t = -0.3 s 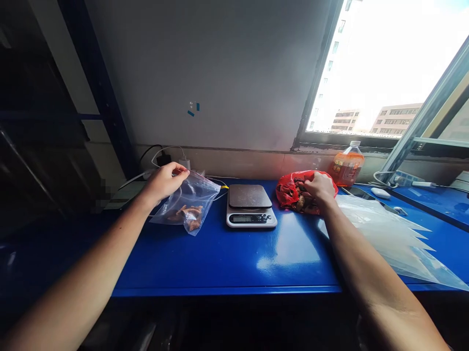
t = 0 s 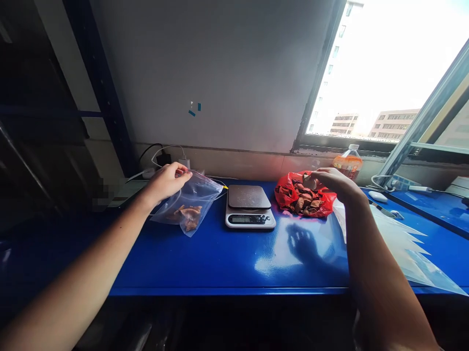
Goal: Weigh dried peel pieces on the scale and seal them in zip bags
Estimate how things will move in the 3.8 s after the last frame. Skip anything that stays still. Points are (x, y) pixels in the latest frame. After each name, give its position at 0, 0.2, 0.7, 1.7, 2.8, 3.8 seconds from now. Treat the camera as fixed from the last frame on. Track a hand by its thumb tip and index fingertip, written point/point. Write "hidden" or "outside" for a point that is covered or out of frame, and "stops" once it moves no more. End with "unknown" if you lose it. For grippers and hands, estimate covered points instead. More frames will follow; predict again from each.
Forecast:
clear zip bag with dried peel: (188, 202) (191, 204) (201, 209) (200, 214) stops
dried peel piece: (311, 182) (277, 178) (251, 193) hidden (244, 193) (244, 193)
left hand: (191, 174)/(188, 172) (198, 178)/(190, 167) (215, 198)/(214, 187) (219, 203)/(218, 195) (220, 209)/(221, 200) (220, 211)/(222, 203)
right hand: (309, 176)/(308, 182) (280, 181)/(279, 176) (257, 198)/(246, 184) (253, 197)/(240, 192) (308, 184)/(305, 178) (292, 181)/(291, 182)

